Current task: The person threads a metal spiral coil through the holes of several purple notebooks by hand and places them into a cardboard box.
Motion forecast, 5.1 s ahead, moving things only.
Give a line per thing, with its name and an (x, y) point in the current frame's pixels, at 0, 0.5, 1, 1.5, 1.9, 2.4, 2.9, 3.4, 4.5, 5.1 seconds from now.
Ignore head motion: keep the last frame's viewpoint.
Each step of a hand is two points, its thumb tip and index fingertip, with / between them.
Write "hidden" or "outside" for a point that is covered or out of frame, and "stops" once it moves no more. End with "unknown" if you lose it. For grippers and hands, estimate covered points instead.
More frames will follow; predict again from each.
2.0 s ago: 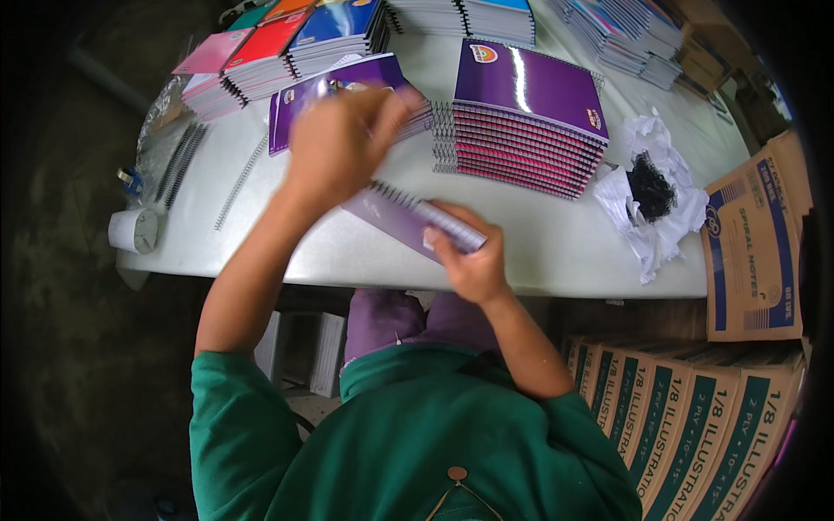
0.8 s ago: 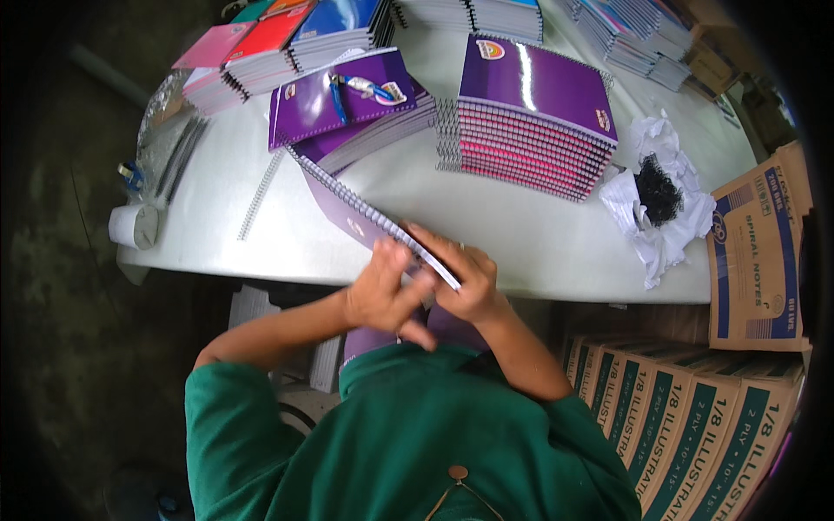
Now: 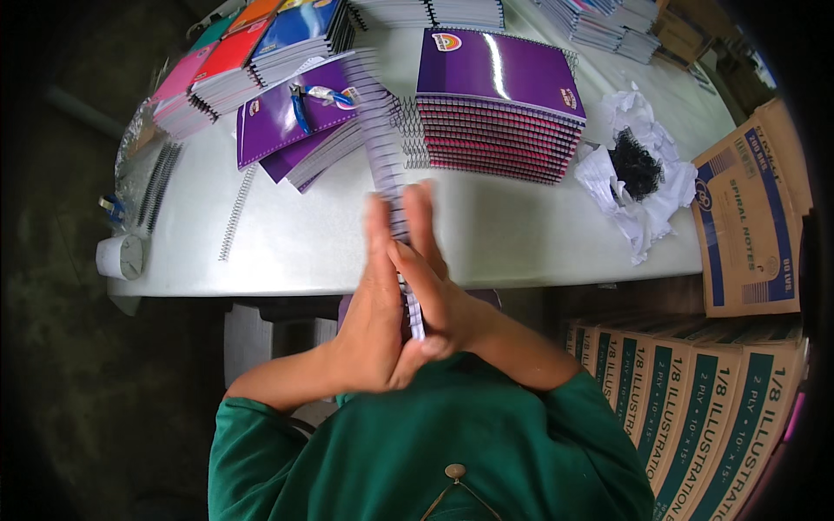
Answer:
purple notebook: (396, 221) (437, 274) (438, 272) (507, 68) (497, 68) stops
purple notebook: (300, 109) (300, 109) (300, 109) (300, 109) (300, 109) (301, 110) (273, 130) (393, 210) (397, 202) (402, 214)
metal spiral coil: (394, 208) (470, 226) (484, 246) (496, 99) stops
metal spiral coil: (236, 212) (236, 212) (236, 212) (236, 212) (236, 212) (236, 212) (236, 212) (236, 212) (280, 203) (256, 201)
left hand: (437, 344)/(385, 231) (403, 226)/(411, 212) (403, 246)/(398, 233) (427, 82)/(418, 78) (367, 104)/(354, 66) (295, 158)/(285, 126) (228, 172)/(225, 154) (349, 222)/(343, 199) (303, 188)/(309, 202) (315, 195)/(305, 167)
right hand: (391, 328)/(374, 247) (424, 215)/(423, 213) (426, 236)/(431, 221) (577, 107)/(605, 99) (587, 128)/(622, 113) (512, 191)/(533, 156) (476, 221)/(497, 176) (435, 229)/(441, 211) (469, 213)/(462, 188) (467, 221)/(459, 199)

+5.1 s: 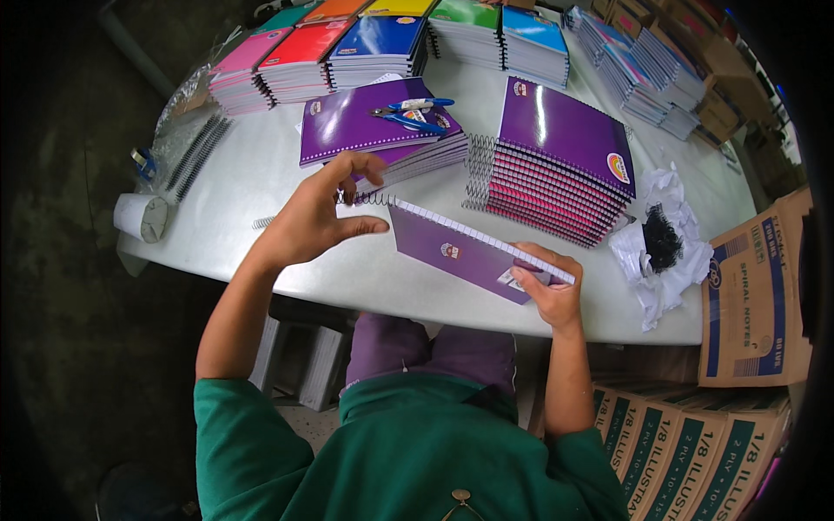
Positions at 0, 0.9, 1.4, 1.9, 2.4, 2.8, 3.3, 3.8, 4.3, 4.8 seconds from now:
purple notebook: (472, 254) (451, 267) (435, 287) (422, 309) (424, 304) (425, 310) (421, 280) (406, 277) (417, 267) (462, 298)
metal spiral coil: (326, 204) (325, 211) (315, 241) (303, 233) (334, 247) (337, 256) (366, 238) (367, 259) (401, 237) (508, 255)
left hand: (385, 214)/(380, 184) (375, 233)/(374, 210) (392, 245)/(360, 179) (391, 337)/(335, 264) (404, 358)/(392, 295) (391, 341)/(321, 279) (430, 371)/(434, 315) (444, 338)/(458, 280) (457, 368)/(415, 272) (437, 245)/(444, 232)
right hand: (516, 269)/(514, 248) (497, 289)/(485, 263) (489, 302)/(472, 284) (457, 323)/(452, 303) (452, 312)/(447, 293) (445, 322)/(440, 296) (440, 308)/(439, 276) (425, 319)/(421, 272) (428, 315)/(439, 259) (464, 260)/(474, 243)

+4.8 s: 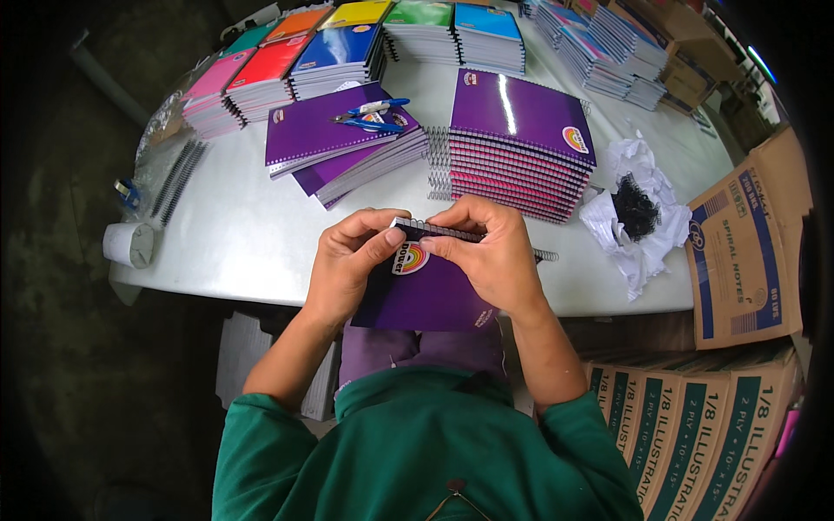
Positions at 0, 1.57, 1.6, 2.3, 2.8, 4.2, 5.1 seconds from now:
purple notebook: (427, 283) (518, 109) stops
purple notebook: (331, 126) (331, 126) (331, 126) (331, 126) (331, 126) (395, 271) (420, 240)
metal spiral coil: (469, 237) (510, 142) stops
bunch of metal spiral coils: (177, 178) (177, 178) (177, 178) (182, 180) (222, 185) (235, 193) (235, 193)
left hand: (397, 234)/(403, 221) (241, 164)/(222, 157) (218, 172)/(200, 167) (195, 182)/(160, 183) (233, 199)/(207, 188) (306, 255)/(300, 221) (242, 178)/(232, 176)
right hand: (424, 245)/(432, 229) (550, 224)/(576, 195) (530, 239)/(554, 205) (415, 294)/(420, 274) (410, 293)/(414, 272) (440, 269)/(438, 236) (459, 251)/(457, 222)

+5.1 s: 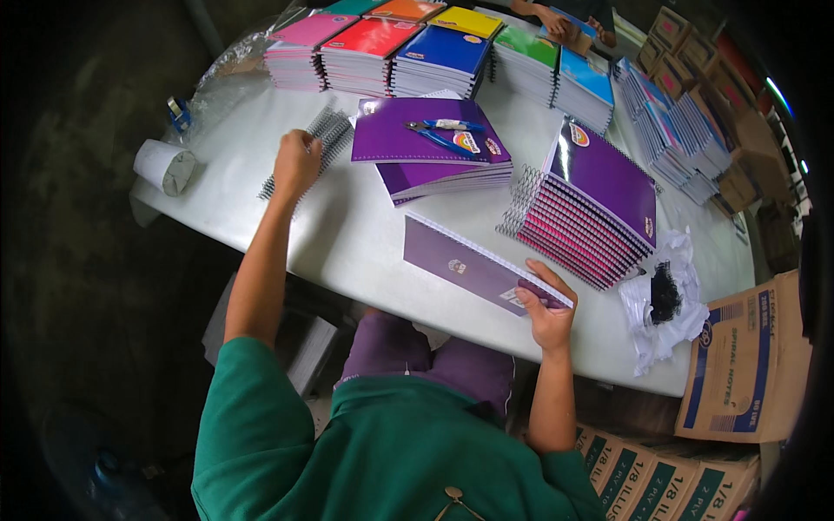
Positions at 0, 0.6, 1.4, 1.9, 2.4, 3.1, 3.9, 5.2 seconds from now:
purple notebook: (480, 267) (480, 257) (478, 260) (470, 267) (462, 276) (432, 299) (443, 305) (444, 313)
metal spiral coil: (302, 163) (364, 209) (363, 209) (350, 206) (348, 203) (338, 227) (354, 237) (414, 280)
left hand: (316, 141)/(305, 135) (395, 202)/(390, 205) (395, 192)/(397, 208) (398, 218)/(409, 194) (375, 232)/(385, 205) (350, 283)/(336, 209) (409, 325)/(377, 257) (445, 336)/(430, 262)
right hand: (518, 291)/(525, 264) (516, 277)/(524, 254) (510, 288)/(514, 265) (506, 290)/(504, 270) (494, 301)/(492, 276) (471, 315)/(467, 295) (469, 320)/(469, 298) (458, 328)/(461, 296)

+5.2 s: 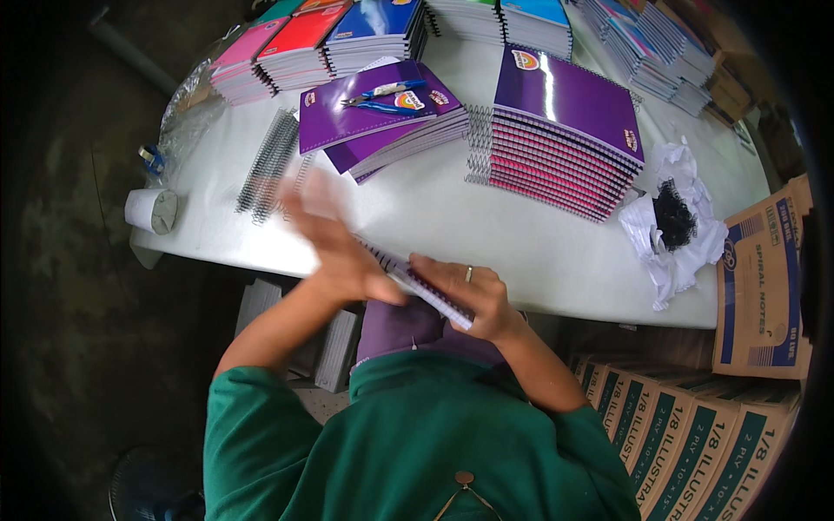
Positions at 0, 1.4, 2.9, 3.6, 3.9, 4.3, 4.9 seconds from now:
purple notebook: (410, 280) (420, 234) (567, 95) stops
purple notebook: (366, 107) (366, 107) (366, 107) (362, 106) (367, 106) (361, 106) (443, 256)
metal spiral coil: (371, 253) (409, 208) (555, 127) stops
left hand: (426, 303)/(377, 231) (464, 336)/(409, 240) (490, 99)/(487, 91) (350, 129)/(353, 113) (357, 146)/(356, 117) (348, 135)/(350, 122) (380, 243)/(389, 207)
right hand: (435, 292)/(425, 258) (424, 287)/(437, 221) (624, 145)/(637, 134) (583, 215)/(616, 180) (522, 228)/(532, 189) (491, 247)/(490, 223) (480, 278)/(486, 239)

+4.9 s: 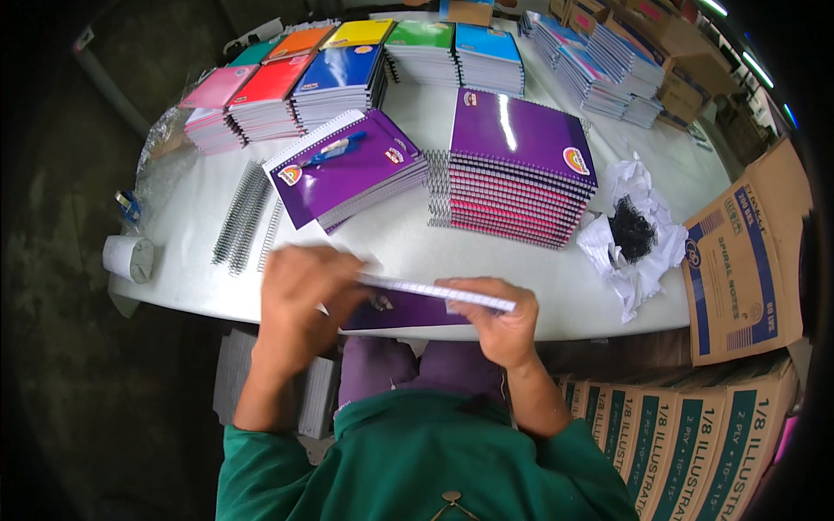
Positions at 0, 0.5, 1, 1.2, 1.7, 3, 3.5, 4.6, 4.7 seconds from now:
purple notebook: (410, 300) (425, 271) (417, 268) (431, 259) (428, 260) (428, 273) (421, 281) (392, 319) (406, 310)
metal spiral coil: (271, 232) (271, 232) (261, 236) (269, 234) (302, 255) (293, 233) (293, 237) (284, 273) (287, 268)
left hand: (352, 292)/(358, 259) (367, 285)/(369, 261) (246, 193)/(254, 195) (269, 208)/(291, 205) (333, 224)/(332, 244) (341, 252)/(347, 217) (334, 255)/(337, 230) (338, 331)/(259, 267) (381, 355)/(342, 296)
right hand: (447, 316)/(449, 280) (464, 273)/(462, 255) (463, 277)/(459, 253) (474, 272)/(471, 250) (471, 270)/(470, 245) (470, 284)/(463, 263) (465, 295)/(454, 273) (430, 329)/(419, 310) (439, 319)/(431, 300)

